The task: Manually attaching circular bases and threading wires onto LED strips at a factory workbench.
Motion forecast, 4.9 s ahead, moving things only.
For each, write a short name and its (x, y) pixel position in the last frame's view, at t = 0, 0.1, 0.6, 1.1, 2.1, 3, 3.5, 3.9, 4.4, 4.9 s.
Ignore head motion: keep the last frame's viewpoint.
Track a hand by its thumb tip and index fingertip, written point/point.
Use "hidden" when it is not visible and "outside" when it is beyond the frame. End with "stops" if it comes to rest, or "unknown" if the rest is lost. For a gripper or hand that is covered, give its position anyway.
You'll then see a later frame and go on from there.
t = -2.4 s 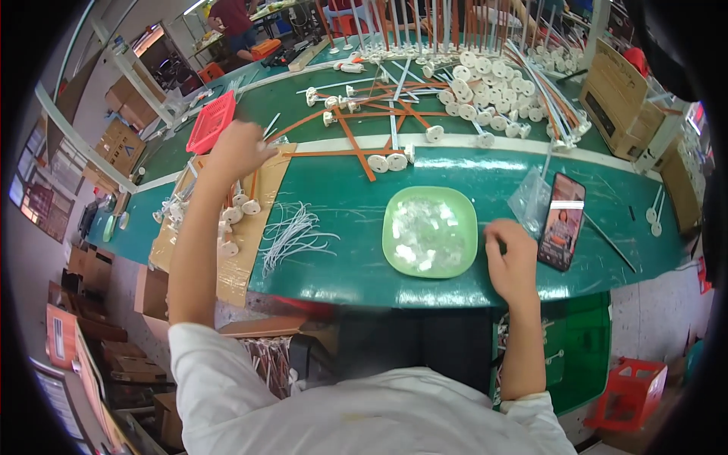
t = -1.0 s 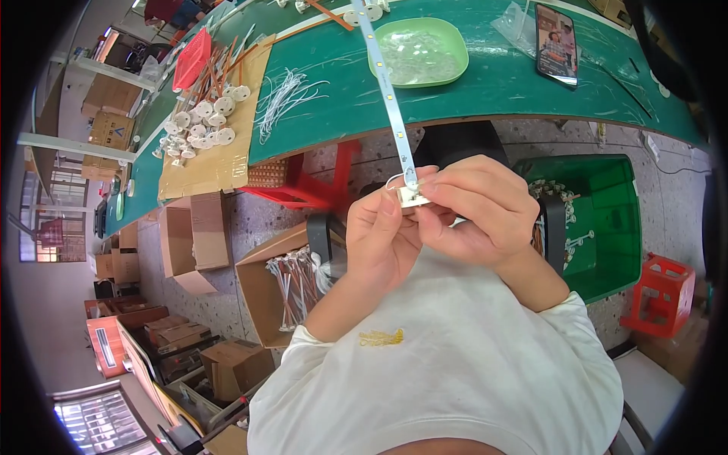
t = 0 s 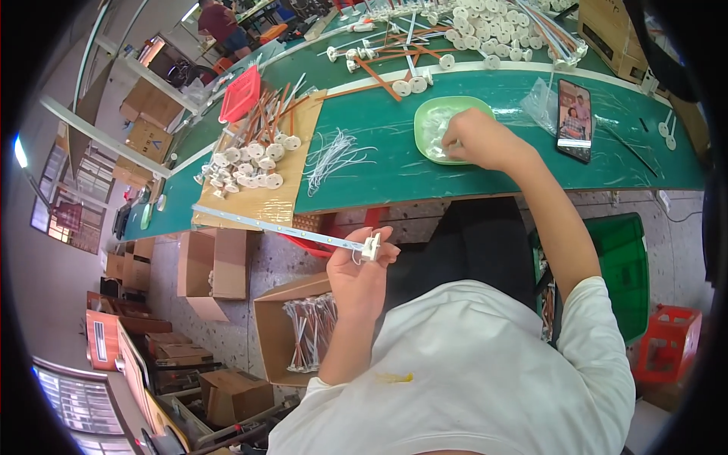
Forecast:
LED strip with round white base: (287, 231) (284, 229) (292, 223) (292, 219) (280, 239) (276, 241) (297, 220) (299, 231) (316, 259) (334, 259)
left hand: (381, 259)/(368, 226) (386, 260)/(375, 227) (398, 265)/(388, 230) (394, 256)/(388, 228) (374, 266)/(368, 225) (400, 299)/(393, 252) (367, 285)/(385, 252) (339, 297)/(361, 250) (363, 328)/(367, 265) (417, 289)/(399, 243)
right hand: (459, 155)/(453, 144) (458, 151)/(454, 139) (462, 148)/(464, 137) (462, 131)/(464, 124) (389, 284)/(391, 270) (410, 284)/(423, 266) (417, 277)/(433, 261) (417, 273)/(416, 262) (427, 279)/(434, 272) (464, 285)/(466, 274)

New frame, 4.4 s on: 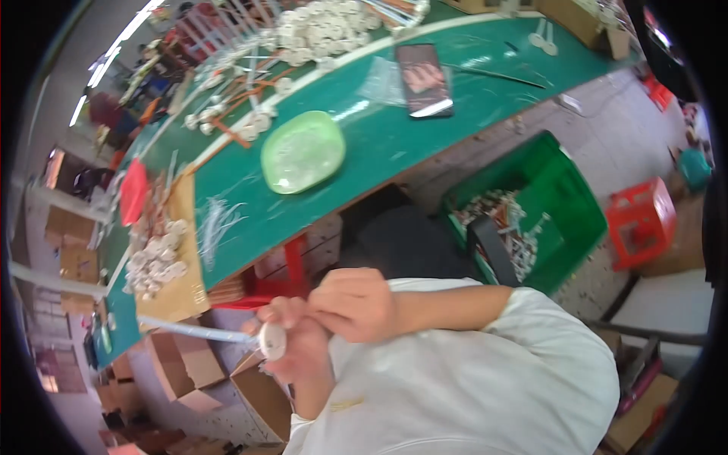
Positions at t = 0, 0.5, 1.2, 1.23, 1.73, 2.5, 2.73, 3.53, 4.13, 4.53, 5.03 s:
LED strip with round white base: (207, 333) (227, 325) (272, 294) (270, 298) (271, 303) (187, 293) (126, 243) (146, 214) hidden hidden hidden
left hand: (272, 376)/(252, 322) (312, 323)/(284, 286) (309, 323)/(285, 256) (314, 324)/(289, 257) (330, 325)/(304, 258) (276, 270)/(248, 238) (157, 259)/(147, 264) (156, 245)/(141, 251) (258, 139)/(240, 130) (247, 150)/(247, 135) (216, 127)/(216, 114)
right hand: (320, 309)/(319, 303) (362, 299)/(355, 290) (351, 287)/(350, 284) (350, 288)/(349, 286) (354, 290)/(349, 286) (337, 242)/(330, 229) (363, 121)/(364, 114) (372, 138)/(369, 129) (370, 140)/(369, 131) stops

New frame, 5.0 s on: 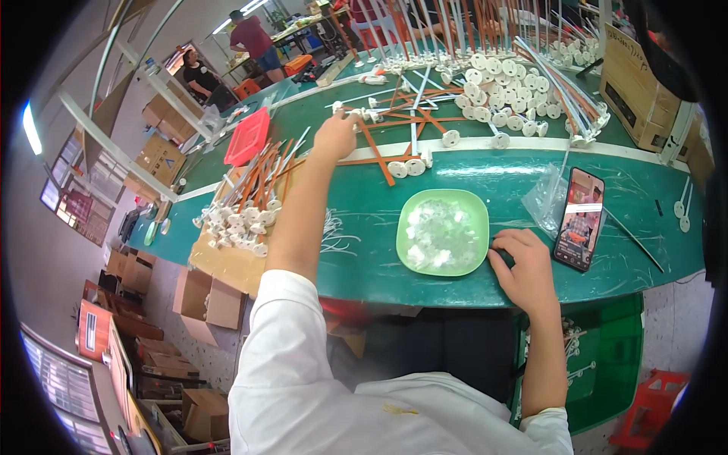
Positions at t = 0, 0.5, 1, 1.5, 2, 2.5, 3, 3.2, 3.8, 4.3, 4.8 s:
LED strip with round white base: (383, 124) (373, 122) (254, 164) (493, 274) (531, 292) (499, 295) (481, 295) (482, 292) (436, 298) (430, 272) (262, 314)
left hand: (354, 133)/(360, 120) (332, 129)/(337, 125) (274, 181)/(271, 176) (442, 374)/(457, 364) (444, 389)/(458, 360) (421, 378)/(442, 359) (435, 382)/(438, 354) (437, 378)/(439, 352) (418, 382)/(444, 362) (409, 368)/(437, 347) (350, 373)/(352, 334)
right hand: (499, 254)/(504, 247) (500, 253)/(503, 246) (522, 237)/(527, 234) (460, 362)/(460, 357) (462, 366)/(459, 367) (454, 358)/(447, 357) (450, 369)/(449, 360) (452, 364)/(449, 356) (447, 384)/(451, 386) (442, 372)/(445, 373) (447, 257)/(441, 246)

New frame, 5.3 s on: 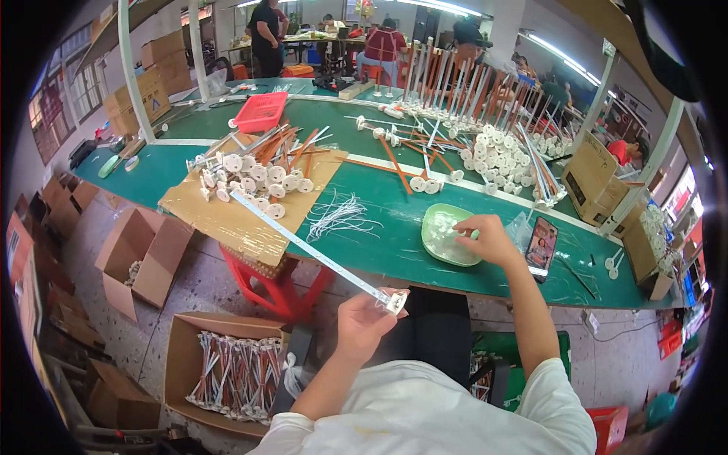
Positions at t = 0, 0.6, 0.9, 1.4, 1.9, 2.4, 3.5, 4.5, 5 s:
LED strip with round white base: (309, 249) (313, 263) (316, 278) (309, 279) (288, 284) (297, 276) (304, 282) (308, 280) (317, 277)
left hand: (397, 317)/(395, 289) (409, 329)/(406, 302) (406, 329)/(401, 300) (389, 319)/(387, 295) (379, 306)/(369, 282) (389, 305)/(381, 288) (377, 315)/(370, 281) (360, 311)/(360, 276) (366, 309)/(366, 276)
right hand: (464, 240)/(461, 231) (425, 309)/(423, 306) (392, 339)/(394, 332) (388, 340)/(395, 336) (473, 217)/(475, 219) (459, 226)/(465, 228) (417, 287)/(411, 303) (384, 326)/(390, 324) (388, 322)/(393, 323)

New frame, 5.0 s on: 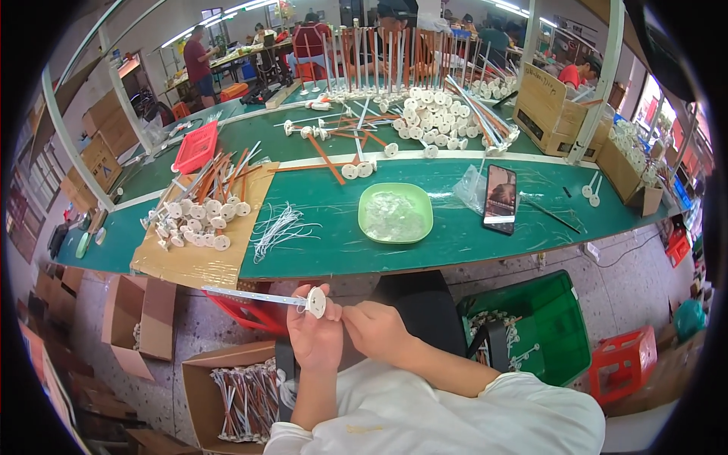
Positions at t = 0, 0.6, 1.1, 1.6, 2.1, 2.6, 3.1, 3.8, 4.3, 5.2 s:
LED strip with round white base: (259, 296) (263, 296) (265, 300) (279, 324) (344, 328) (350, 322) (340, 324) (173, 191) (194, 179) hidden
left hand: (313, 315)/(307, 282) (321, 319)/(314, 286) (309, 327)/(310, 298) (353, 369)/(341, 325) (392, 349)/(381, 302) (393, 354)/(384, 303) (396, 360)/(386, 309) (193, 232)/(176, 228) (187, 188)/(177, 194) (282, 166)/(288, 151)
right hand: (349, 320)/(353, 319) (353, 316)/(354, 312) (355, 320)/(356, 314) (376, 335)/(380, 331) (412, 330)/(418, 327) (410, 331)/(417, 324) (405, 334)/(411, 326) (430, 281)/(431, 273) (433, 282)/(434, 272) (428, 287)/(433, 273)

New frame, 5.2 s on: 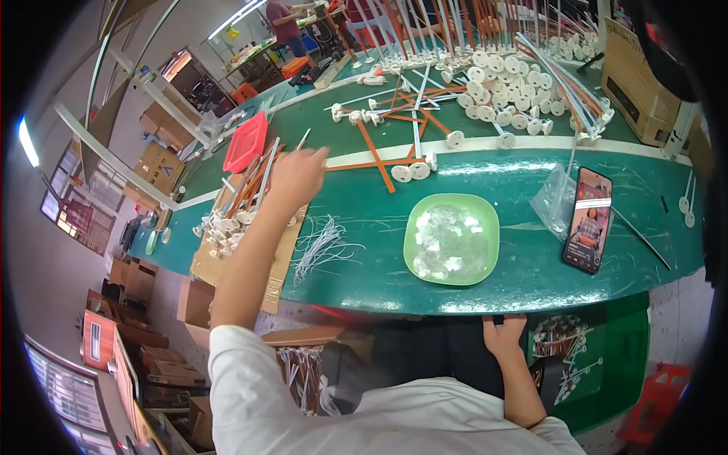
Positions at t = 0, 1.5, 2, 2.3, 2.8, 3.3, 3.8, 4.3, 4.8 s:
LED strip with round white base: (375, 155) (446, 325) (523, 324) (464, 311) (430, 300) (406, 286) (312, 323) (303, 315) (309, 301)
left hand: (323, 169)/(329, 151) (441, 378)/(454, 370) (452, 424)/(472, 405) (445, 411)/(466, 395) (446, 395)/(459, 379) (431, 394)/(441, 379) (397, 391)/(406, 365) (377, 373)/(380, 344) (372, 349)/(377, 327)
right hand: (490, 311)/(497, 296) (438, 401)/(448, 378) (474, 403)/(474, 404) (472, 408)/(480, 402) (464, 409)/(465, 414) (444, 413)/(445, 414) (416, 400)/(403, 401) (387, 383)/(376, 385) (453, 242)/(447, 232)

